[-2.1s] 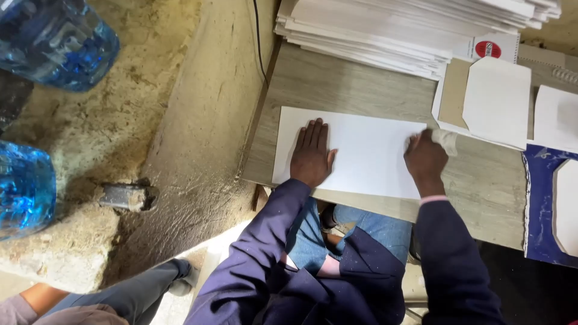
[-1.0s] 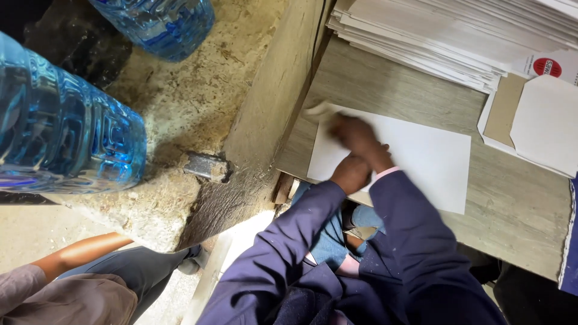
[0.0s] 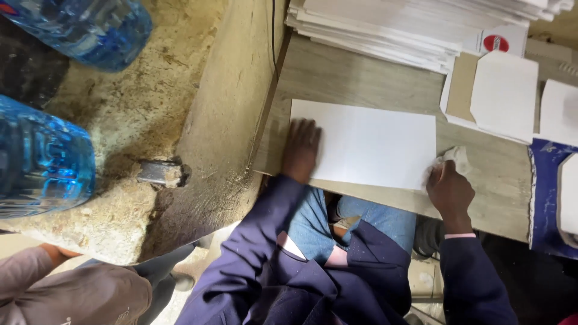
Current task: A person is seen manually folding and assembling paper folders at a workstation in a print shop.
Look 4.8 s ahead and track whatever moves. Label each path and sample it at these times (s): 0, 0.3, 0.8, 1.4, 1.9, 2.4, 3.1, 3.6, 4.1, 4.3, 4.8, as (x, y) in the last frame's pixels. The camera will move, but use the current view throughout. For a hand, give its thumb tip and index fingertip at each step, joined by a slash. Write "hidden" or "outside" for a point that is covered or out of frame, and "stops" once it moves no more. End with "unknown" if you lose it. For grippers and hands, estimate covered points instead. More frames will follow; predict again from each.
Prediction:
white paper-covered cardboard folder: (363, 145) (363, 145) (363, 145) (363, 145) (363, 145) (363, 145) (395, 167) (436, 62) outside outside outside
crumpled white cloth: (452, 161) (355, 184) (371, 181) (383, 112) (348, 168) (352, 142) (282, 127) (307, 122) (302, 119) (305, 119) (308, 121)
left hand: (314, 146)/(321, 129) (363, 207)/(361, 167) (375, 210)/(374, 160) (347, 151)/(334, 126) (342, 148)/(334, 127) (350, 164)/(345, 130) (287, 133)/(287, 124) (311, 148)/(317, 132) stops
right hand: (434, 169)/(444, 174) (365, 183)/(359, 178) (371, 179)/(372, 167) (383, 121)/(387, 118) (350, 186)/(345, 181) (353, 146)/(355, 138) (401, 197)/(396, 183) unknown

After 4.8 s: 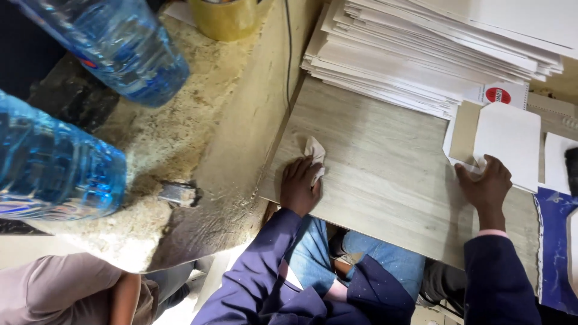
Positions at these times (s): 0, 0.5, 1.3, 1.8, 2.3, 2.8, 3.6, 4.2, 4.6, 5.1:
crumpled white cloth: (314, 156) (310, 158) (374, 120) (373, 126) stops
white paper-covered cardboard folder: (495, 144) (502, 142) (482, 217) (389, 272) (358, 264) (380, 265) (375, 246) (366, 221) stops
left hand: (317, 180)/(321, 166) (316, 179)/(319, 166) (377, 171)/(361, 150) (344, 252)/(348, 243) (322, 232)/(322, 217) (311, 212)/(309, 186) (310, 185)/(313, 162) (304, 148)/(307, 150) (340, 173)/(332, 154) (356, 175)/(353, 155)
right hand: (459, 166)/(486, 155) (513, 156)/(551, 163) (491, 231)/(487, 225) (424, 245)/(416, 227) (406, 234)/(397, 216) (476, 226)/(425, 205) (443, 204)/(440, 192) (428, 185)/(428, 180) (409, 189)/(421, 177) (395, 189)/(394, 170)

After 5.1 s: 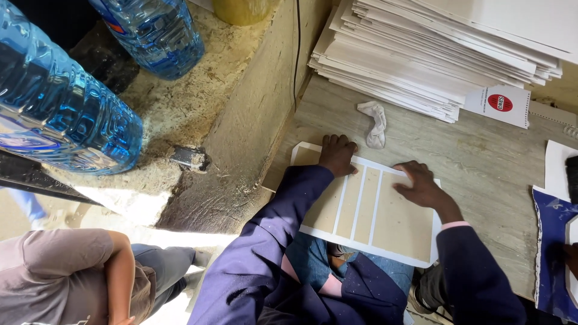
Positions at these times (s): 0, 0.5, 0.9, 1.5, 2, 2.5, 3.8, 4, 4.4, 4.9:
crumpled white cloth: (375, 123) (375, 123) (375, 123) (375, 123) (375, 123) (375, 123) (389, 148) (338, 128) (333, 110) (335, 112)
left hand: (356, 171)/(354, 152) (354, 170)/(354, 161) (356, 181)/(357, 172) (357, 182)/(355, 175) (345, 174)/(342, 160) (335, 171)/(339, 153) (334, 171)/(330, 166) (338, 175)/(324, 185) (327, 258)/(327, 249) (307, 224)/(303, 227)
right hand: (394, 187)/(394, 168) (352, 184)/(363, 164) (358, 185)/(360, 174) (361, 185)/(377, 171) (370, 184)/(377, 176) (381, 187)/(395, 177) (365, 169)/(372, 166) (318, 157)/(324, 152) (313, 151)/(318, 129) (313, 135)/(306, 124)

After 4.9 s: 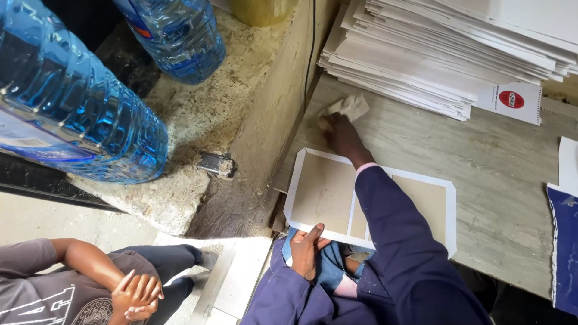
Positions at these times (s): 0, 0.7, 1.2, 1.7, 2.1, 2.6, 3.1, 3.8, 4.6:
crumpled white cloth: (346, 110) (356, 95) stops
white paper-covered cardboard folder: (366, 203) (361, 206) (376, 213) (457, 159) (385, 178) (374, 192) stops
left hand: (320, 224)/(316, 228) (314, 213)/(305, 207) (348, 212)/(324, 179) (363, 195)/(356, 183) (337, 131)/(336, 123) (366, 162)/(368, 151) (379, 172)/(383, 156) (376, 172)/(382, 163) (355, 157)/(349, 144)
right hand: (324, 135)/(317, 124) (333, 160)/(333, 127) (348, 177)/(343, 170) outside (466, 166)/(466, 161) (375, 171)/(388, 154) (378, 174)/(382, 166) (384, 174)/(403, 169) (406, 185)/(423, 169)

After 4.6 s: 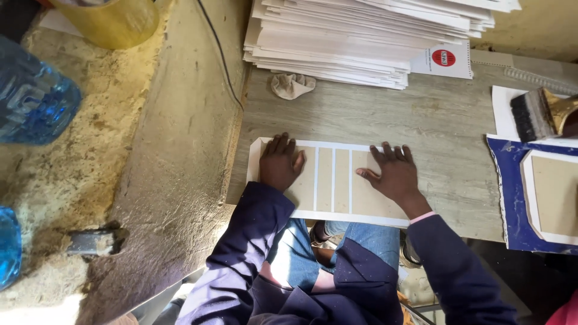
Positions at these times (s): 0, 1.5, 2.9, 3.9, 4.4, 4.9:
crumpled white cloth: (292, 86) (400, 151) (299, 89) stops
white paper-covered cardboard folder: (332, 181) (332, 185) (333, 193) (328, 206) (329, 209) (332, 209)
left hand: (304, 151)/(295, 139) (294, 152)/(294, 145) (265, 210)/(264, 216) (283, 136)/(284, 129) (288, 134)/(290, 127) (294, 135)/(291, 123)
right hand: (359, 169)/(373, 148) (394, 151)/(398, 147) (335, 161)/(355, 150) (364, 133)/(359, 130) (372, 131)/(373, 130) (382, 135)/(385, 139)

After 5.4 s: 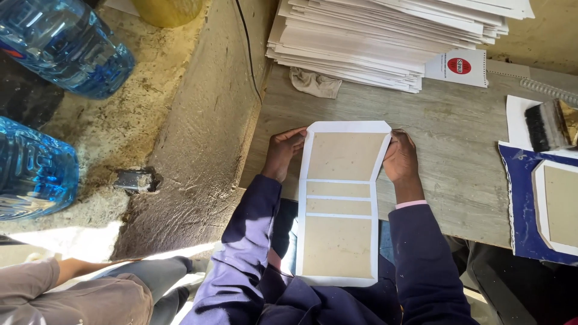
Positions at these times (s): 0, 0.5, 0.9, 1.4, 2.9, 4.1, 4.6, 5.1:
crumpled white cloth: (315, 83) (315, 83) (315, 83) (315, 83) (309, 79) (403, 129) stops
white paper-covered cardboard folder: (340, 200) (338, 199) (339, 199) (337, 197) (333, 198) (348, 221) (332, 199) (333, 202)
left hand: (306, 133)/(308, 126) (309, 137)/(309, 132) (314, 136)/(319, 132) (305, 126)/(307, 123) (319, 149)/(320, 134) (285, 130)/(293, 135) (292, 131)/(301, 136) (297, 132)/(300, 122)
right hand: (392, 131)/(394, 138) (394, 136)/(396, 141) (391, 138)/(382, 135) (326, 138)/(333, 122) (311, 103)/(303, 93) (381, 218)/(376, 217) (373, 149)/(373, 147) (382, 132)/(383, 125)

